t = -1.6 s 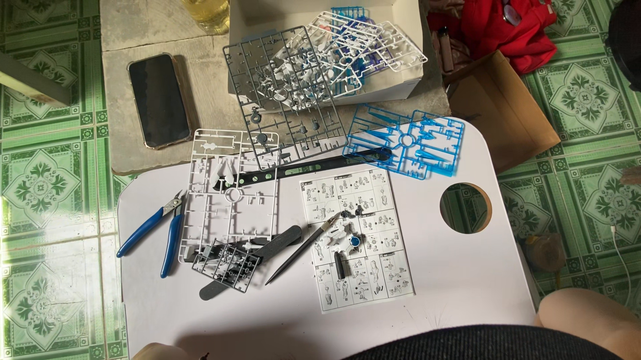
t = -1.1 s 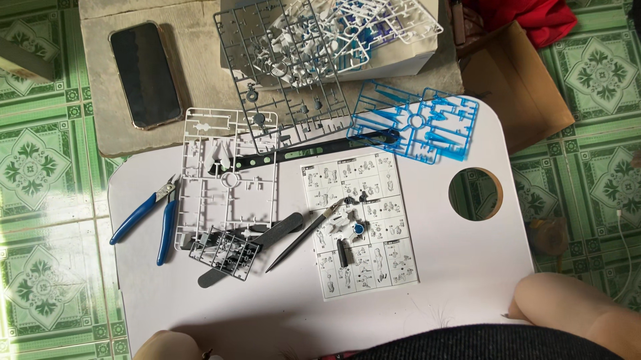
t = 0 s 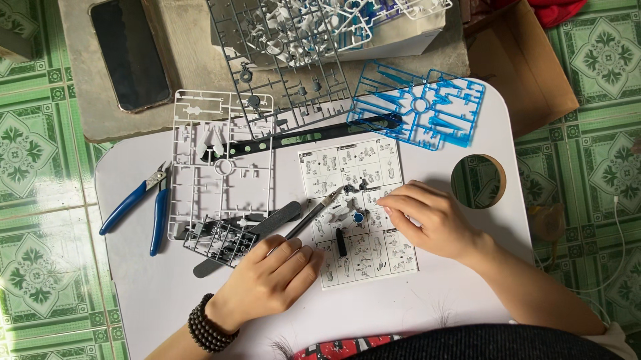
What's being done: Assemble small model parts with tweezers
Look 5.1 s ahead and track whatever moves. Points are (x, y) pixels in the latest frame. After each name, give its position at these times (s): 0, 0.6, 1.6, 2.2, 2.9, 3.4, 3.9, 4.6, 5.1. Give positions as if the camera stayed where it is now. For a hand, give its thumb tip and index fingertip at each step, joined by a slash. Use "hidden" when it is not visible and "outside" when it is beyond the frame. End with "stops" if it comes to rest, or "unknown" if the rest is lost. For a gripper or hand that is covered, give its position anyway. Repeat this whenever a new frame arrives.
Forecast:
left hand: (316, 254)/(315, 257) (311, 254)/(313, 252) (312, 256)/(316, 253) (314, 257)/(317, 254) (314, 257)/(317, 255) (313, 258)/(316, 255) (314, 254)/(316, 246) (350, 207)/(352, 151) (319, 205)/(334, 193)
right hand: (390, 206)/(380, 202) (390, 207)/(380, 204) (390, 207)/(380, 205) (390, 207)/(380, 206) (391, 208)/(380, 206) (391, 209)/(381, 206) (390, 209)/(379, 205) (367, 189)/(362, 157) (371, 195)/(363, 186)

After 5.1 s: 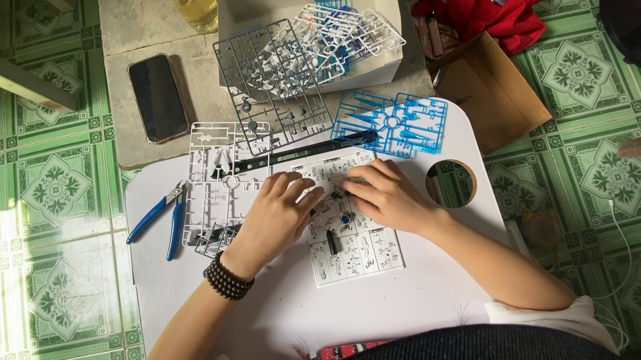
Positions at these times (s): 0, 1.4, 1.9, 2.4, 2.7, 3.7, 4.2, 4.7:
small gray model part: hidden hidden hidden (363, 179) (364, 178) (364, 177) (374, 178) (381, 167)
left hand: (308, 206)/(319, 195) (327, 195)/(323, 194) (325, 199)/(335, 189) (334, 203)/(342, 193) (333, 202)/(340, 196) (312, 185)/(319, 182) (318, 188)/(322, 185) (321, 186)/(325, 186)
right hand: (352, 196)/(345, 189) (361, 183)/(358, 185) (382, 161)/(376, 158) (380, 179)/(369, 168) (376, 178)/(366, 170) (371, 179)/(364, 174) (379, 178)/(374, 176) (385, 168)/(386, 157)

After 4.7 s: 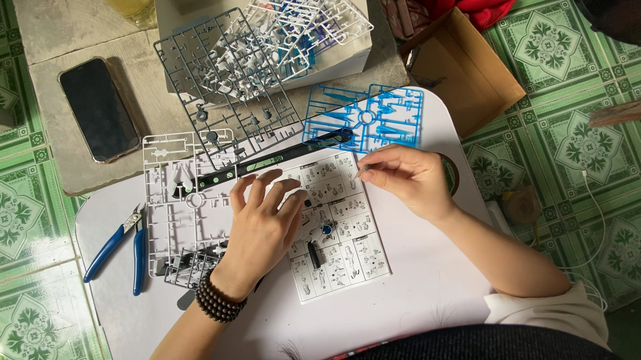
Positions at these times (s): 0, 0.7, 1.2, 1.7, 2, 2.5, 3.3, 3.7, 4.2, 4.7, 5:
small gray model part: (360, 173) (361, 168) (361, 163) (360, 162) (361, 164) (362, 168) (350, 192) (352, 202) (349, 210) (343, 222) (342, 222)
left hand: (296, 200)/(300, 200) (296, 202)/(301, 201) (296, 205)/(301, 203) (294, 207)/(301, 206) (305, 208)/(307, 208) (309, 199)/(309, 200) (305, 200)/(311, 200) (314, 209)/(319, 208) (321, 216)/(326, 215) (328, 226)/(332, 221) (328, 229)/(333, 221)
right hand: (364, 174)/(364, 161) (362, 172)/(364, 160) (364, 168)/(367, 158) (363, 168)/(366, 158) (362, 170)/(364, 160) (360, 173)/(362, 163) (348, 197)/(347, 184) (351, 212)/(348, 198) (350, 219)/(349, 204) (346, 233)/(346, 218) (346, 237)/(344, 219)

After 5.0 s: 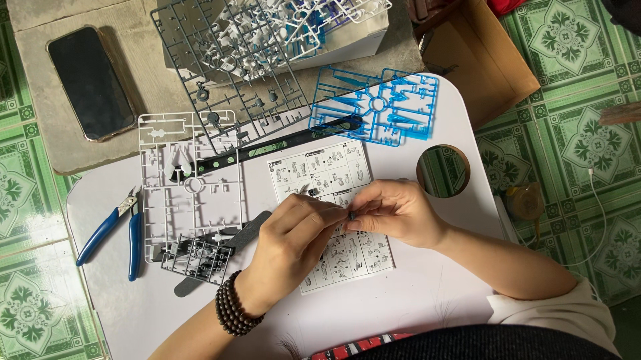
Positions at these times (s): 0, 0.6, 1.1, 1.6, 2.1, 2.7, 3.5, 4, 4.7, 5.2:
small gray model part: (352, 215) (343, 224) (343, 221) (344, 222) (346, 206) (340, 214) (341, 207) hidden hidden hidden
small dark round model part: (314, 192) (314, 192) (314, 192) (314, 192) hidden hidden hidden hidden hidden (349, 221)
left hand: (337, 223)/(343, 214) (333, 223)/(337, 212) (335, 228)/(340, 213) (329, 215)/(335, 208) (312, 203)/(326, 184) (307, 194)/(315, 191) (323, 212)/(329, 199) (338, 224)/(342, 208) (347, 224)/(349, 212) (349, 226)/(352, 214)
right hand: (354, 230)/(353, 211) (351, 230)/(346, 216) (350, 230)/(344, 220) (349, 229)/(341, 221) (354, 213)/(342, 204) (344, 217)/(340, 215) (348, 216)/(340, 210) (347, 220)/(338, 217) (352, 220)/(346, 221) (354, 217)/(345, 218)

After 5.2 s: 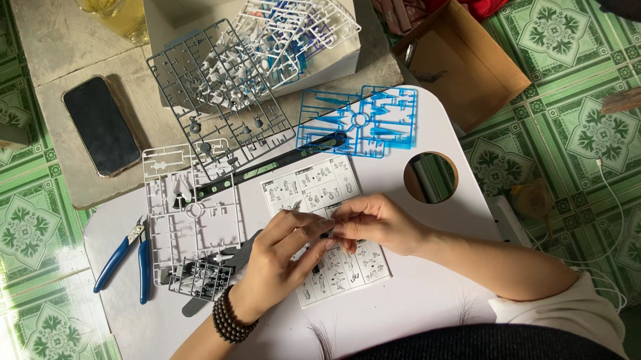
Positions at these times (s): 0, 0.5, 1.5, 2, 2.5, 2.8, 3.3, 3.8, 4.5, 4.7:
small gray model part: hidden (330, 229) (327, 244) (325, 252) (329, 234) stops
small dark round model part: (325, 235) (326, 229) (307, 220) (317, 221) (321, 228) (322, 229) (327, 235) stops
left hand: (328, 240)/(330, 229) (324, 237)/(327, 226) (299, 216)/(314, 224) (315, 229)/(317, 221) (321, 238)/(319, 226) (322, 237)/(318, 223) (327, 244)/(327, 233) (326, 244)/(327, 232) (326, 237)/(327, 230) (326, 238)/(328, 237)
right hand: (337, 231)/(330, 232) (336, 232)/(335, 238) (335, 246)/(328, 243) (328, 254)/(326, 251) (336, 241)/(333, 237) (337, 238)/(333, 232) (337, 240)/(335, 238) stops

